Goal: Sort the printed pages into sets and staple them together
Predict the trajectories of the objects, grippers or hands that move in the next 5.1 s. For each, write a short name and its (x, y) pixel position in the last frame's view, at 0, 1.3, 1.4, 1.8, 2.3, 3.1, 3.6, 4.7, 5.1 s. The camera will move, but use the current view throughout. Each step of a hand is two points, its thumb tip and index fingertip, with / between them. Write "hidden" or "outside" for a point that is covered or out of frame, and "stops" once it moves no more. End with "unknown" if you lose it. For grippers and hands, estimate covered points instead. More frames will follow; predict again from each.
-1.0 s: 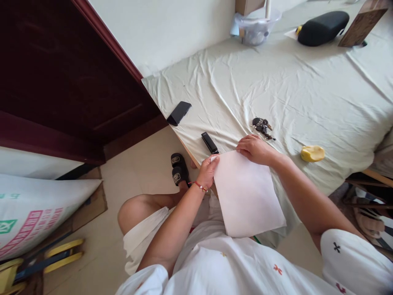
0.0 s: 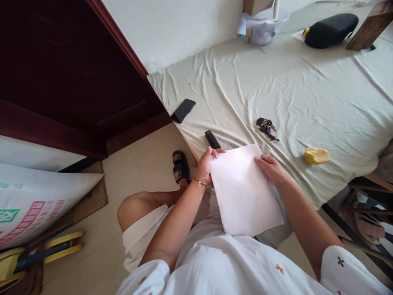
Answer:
stack of white printed pages: (244, 191) (248, 196) (248, 194) (255, 185) (252, 182) (252, 183) (254, 183) (250, 176) (251, 171)
left hand: (212, 146)/(216, 159) (234, 157)/(234, 159) (230, 157)/(229, 162) (223, 163)/(219, 166) (220, 156)/(216, 161) (219, 159)/(220, 157) (219, 162)/(222, 163) (216, 153)/(213, 155) (214, 152)/(213, 153)
right hand: (254, 157)/(251, 161) (243, 151)/(252, 157) (246, 149)/(255, 155) (254, 142)/(259, 147) (252, 141)/(257, 146) (252, 141)/(247, 137) (252, 141)/(247, 137) (256, 143)/(257, 148) (257, 139)/(257, 143)

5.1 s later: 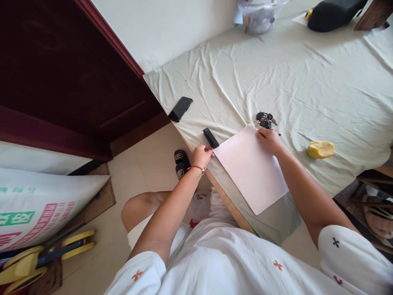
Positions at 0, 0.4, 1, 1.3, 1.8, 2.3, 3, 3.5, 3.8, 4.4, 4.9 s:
stack of white printed pages: (252, 168) (252, 168) (253, 175) (255, 177) (254, 176) (255, 176) (255, 178) (257, 175) (255, 180) (254, 182) (256, 179)
left hand: (214, 150)/(212, 151) (208, 150)/(220, 144) (206, 154)/(215, 145) (210, 168)/(215, 164) (211, 169)/(217, 169) (210, 171)/(218, 170) (211, 170)/(217, 173) (210, 158)/(221, 162) (228, 167)/(220, 176) (223, 173)/(223, 170) (224, 169)/(219, 170)
right hand: (257, 134)/(257, 138) (256, 134)/(257, 138) (259, 140)/(258, 144) (262, 143)/(262, 148) (263, 143)/(261, 147) (263, 143)/(261, 147) (263, 143)/(262, 147) (268, 141)/(267, 146) (261, 146)/(260, 150) (255, 155)/(254, 156) (260, 148)/(263, 153)

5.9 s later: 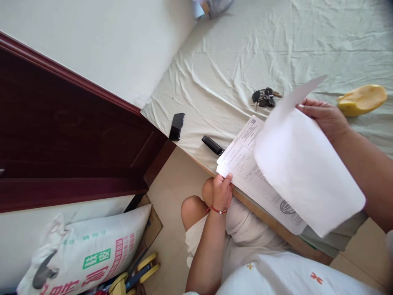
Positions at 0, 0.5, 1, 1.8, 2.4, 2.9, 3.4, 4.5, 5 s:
stack of white printed pages: (289, 170) (277, 171) (277, 171) (282, 164) (277, 166) (276, 172) stops
left hand: (234, 171)/(232, 164) (235, 173)/(232, 170) (232, 173)/(231, 175) (233, 173)/(231, 165) (232, 172)/(231, 167) (231, 174)/(230, 170) (232, 175)/(226, 170) unknown
right hand: (292, 111)/(293, 107) (272, 129)/(270, 124) (268, 134)/(271, 133) (288, 117)/(290, 111) (273, 129)/(276, 127) (272, 135)/(267, 128) (274, 134)/(274, 132) (271, 140)/(272, 139) (271, 139)/(269, 137)

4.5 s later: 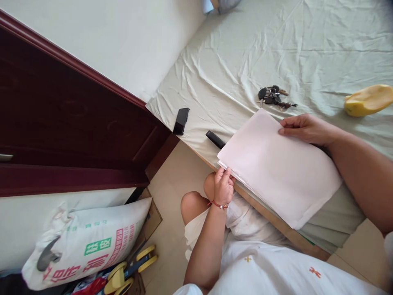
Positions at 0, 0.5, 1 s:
right hand: (276, 136)/(276, 136) (275, 136)/(274, 134) (275, 129)/(279, 127)

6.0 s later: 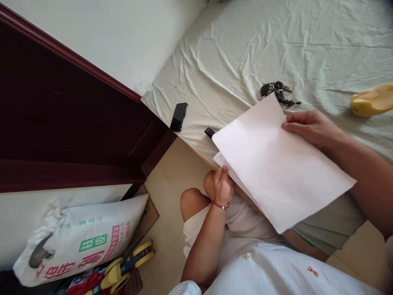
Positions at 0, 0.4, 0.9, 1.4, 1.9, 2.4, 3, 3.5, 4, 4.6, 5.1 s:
stack of white printed pages: (281, 162) (277, 167) (276, 171) (276, 170) (276, 172) (277, 170) (282, 175) (283, 175) (281, 175) (288, 178) (289, 183)
left hand: (227, 164)/(230, 168) (227, 164)/(230, 168) (226, 164)/(230, 166) (228, 164)/(231, 166) (226, 167)/(229, 164) (228, 163)/(232, 163) (223, 155)/(227, 160) (224, 157)/(228, 163) (226, 160)/(227, 161) (225, 161)/(231, 162) (225, 162)/(231, 163)
right hand: (280, 129)/(283, 129) (277, 130)/(285, 135) (274, 136)/(282, 139) (272, 137)/(280, 141) (272, 134)/(270, 128) (277, 135)/(282, 142) (273, 137)/(288, 143) (267, 134)/(275, 141) (258, 130)/(261, 135) (251, 129)/(256, 134) (243, 139)/(241, 143)

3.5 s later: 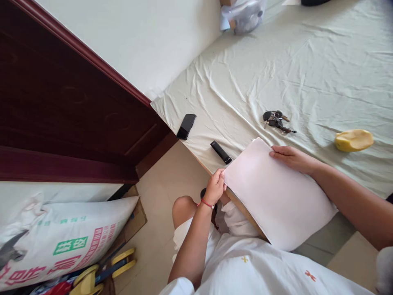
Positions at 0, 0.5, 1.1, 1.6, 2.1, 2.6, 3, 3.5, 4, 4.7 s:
stack of white printed pages: (278, 193) (276, 192) (282, 196) (283, 200) (282, 199) (277, 195) (277, 193) (279, 196) (282, 201) (281, 188)
left hand: (227, 170)/(229, 175) (228, 173)/(228, 174) (228, 174)/(232, 175) (227, 175)/(232, 175) (230, 172)/(232, 171) (229, 174)/(227, 183) (230, 173)/(228, 182) (234, 170)/(235, 165) (242, 164)/(243, 169) (233, 172)/(233, 178)
right hand: (267, 155)/(272, 161) (260, 151)/(262, 154) (253, 148)/(257, 153) (246, 156)/(244, 159) unknown

